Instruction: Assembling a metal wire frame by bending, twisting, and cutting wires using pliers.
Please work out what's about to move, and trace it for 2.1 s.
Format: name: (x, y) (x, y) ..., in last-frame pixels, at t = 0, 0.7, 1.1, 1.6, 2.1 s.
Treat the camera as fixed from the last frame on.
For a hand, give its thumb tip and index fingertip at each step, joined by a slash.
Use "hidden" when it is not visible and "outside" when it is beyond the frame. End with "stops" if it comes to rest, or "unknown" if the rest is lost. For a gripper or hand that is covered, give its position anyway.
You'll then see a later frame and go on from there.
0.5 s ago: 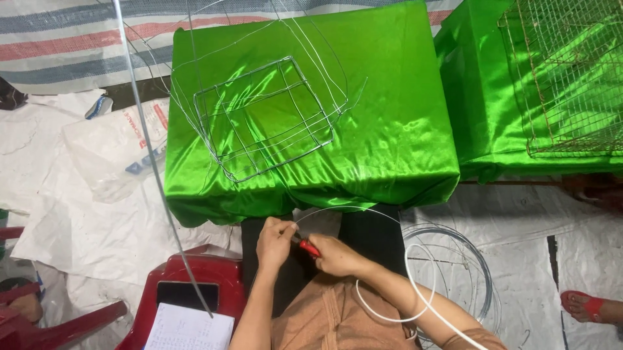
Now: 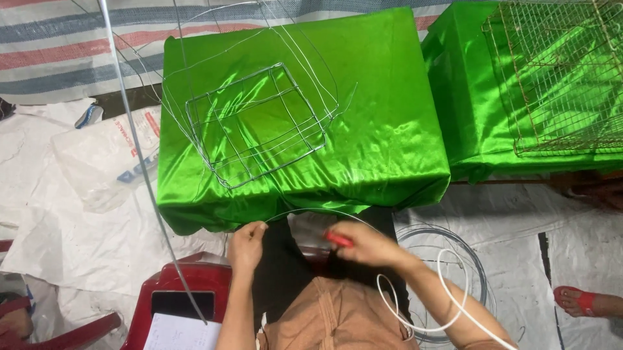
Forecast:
red-handled pliers: (336, 238) (390, 145) stops
thin curved piece of wire: (336, 212) (330, 203) (443, 157) hidden hidden
left hand: (261, 226)/(266, 226) (240, 219)/(244, 219) (295, 249)/(298, 251) (290, 242)/(290, 232) (243, 291)/(263, 279)
right hand: (340, 253)/(333, 245) (399, 247)/(396, 257) (498, 163)/(493, 167) (337, 238)/(345, 236) (358, 224)/(359, 202)

